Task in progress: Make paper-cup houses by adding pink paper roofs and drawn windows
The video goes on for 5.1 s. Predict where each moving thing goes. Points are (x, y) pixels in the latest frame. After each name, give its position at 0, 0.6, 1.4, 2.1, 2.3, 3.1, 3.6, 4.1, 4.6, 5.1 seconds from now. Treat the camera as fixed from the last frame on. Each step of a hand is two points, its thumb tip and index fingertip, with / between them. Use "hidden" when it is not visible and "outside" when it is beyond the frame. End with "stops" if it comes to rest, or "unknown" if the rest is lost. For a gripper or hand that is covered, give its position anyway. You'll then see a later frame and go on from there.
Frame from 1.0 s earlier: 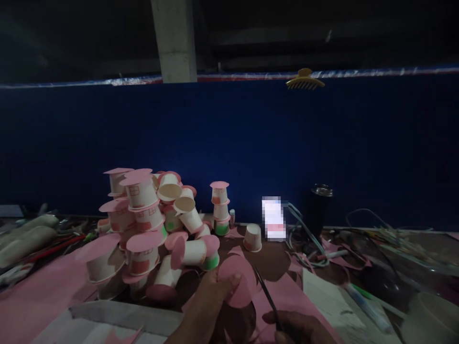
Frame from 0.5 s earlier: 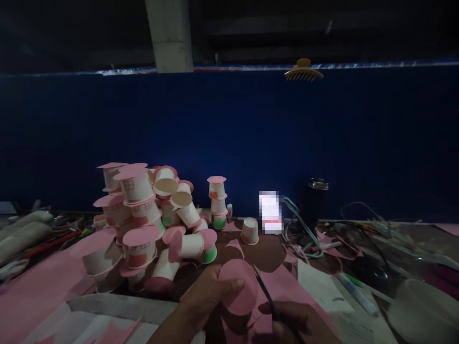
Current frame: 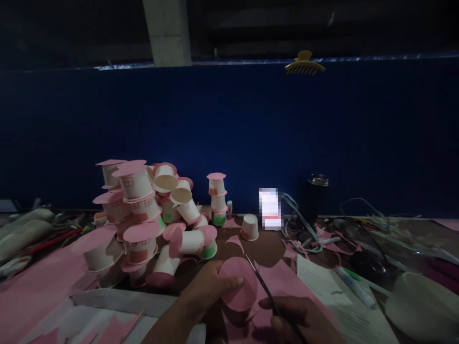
pink paper circle: (238, 284) (239, 284) (239, 285) (239, 286) (239, 286) (239, 275) (234, 275) (237, 272) (238, 273) (240, 281)
dark scissors: (270, 298) (271, 298) (272, 300) (272, 300) (273, 298) (276, 287) (271, 292) stops
left hand: (245, 281)/(248, 273) (245, 283)/(248, 276) (246, 283)/(249, 276) (246, 284)/(250, 277) (246, 283)/(249, 277) (242, 276)/(244, 269) (242, 275)/(243, 266) (239, 271)/(240, 259) (239, 268)/(241, 268) (243, 273)/(244, 274)
right hand: (269, 313)/(259, 310) (265, 314)/(259, 312) (265, 317)/(259, 311) (267, 317)/(262, 316) (267, 311)/(262, 308) (270, 296)/(262, 295) (267, 307)/(258, 303) (267, 305)/(259, 300) (268, 306)/(259, 301) (267, 311)/(258, 304)

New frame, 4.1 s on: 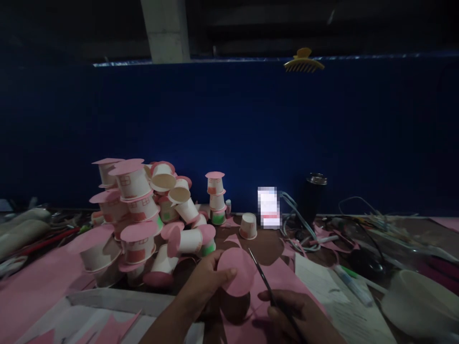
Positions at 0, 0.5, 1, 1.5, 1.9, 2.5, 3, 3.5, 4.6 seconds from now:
pink paper circle: (235, 271) (236, 272) (238, 280) (238, 280) (238, 281) (237, 277) (237, 275) (238, 283) (238, 292)
dark scissors: (269, 289) (269, 290) (269, 292) (269, 294) (269, 293) (272, 289) (271, 289) (269, 297) (268, 300)
left hand: (237, 270)/(238, 258) (237, 267)/(239, 267) (241, 272)/(242, 273) (241, 273)/(243, 273) (241, 274)/(243, 272) (240, 270)/(241, 269) (239, 269)/(242, 268) (240, 274)/(241, 274) (242, 284)/(242, 285)
right hand: (265, 304)/(257, 299) (266, 304)/(257, 299) (265, 310)/(256, 303) (266, 310)/(258, 308) (266, 309)/(259, 307) (267, 300)/(259, 297) (266, 304)/(259, 301) (263, 313)/(256, 309) (263, 317)/(256, 313)

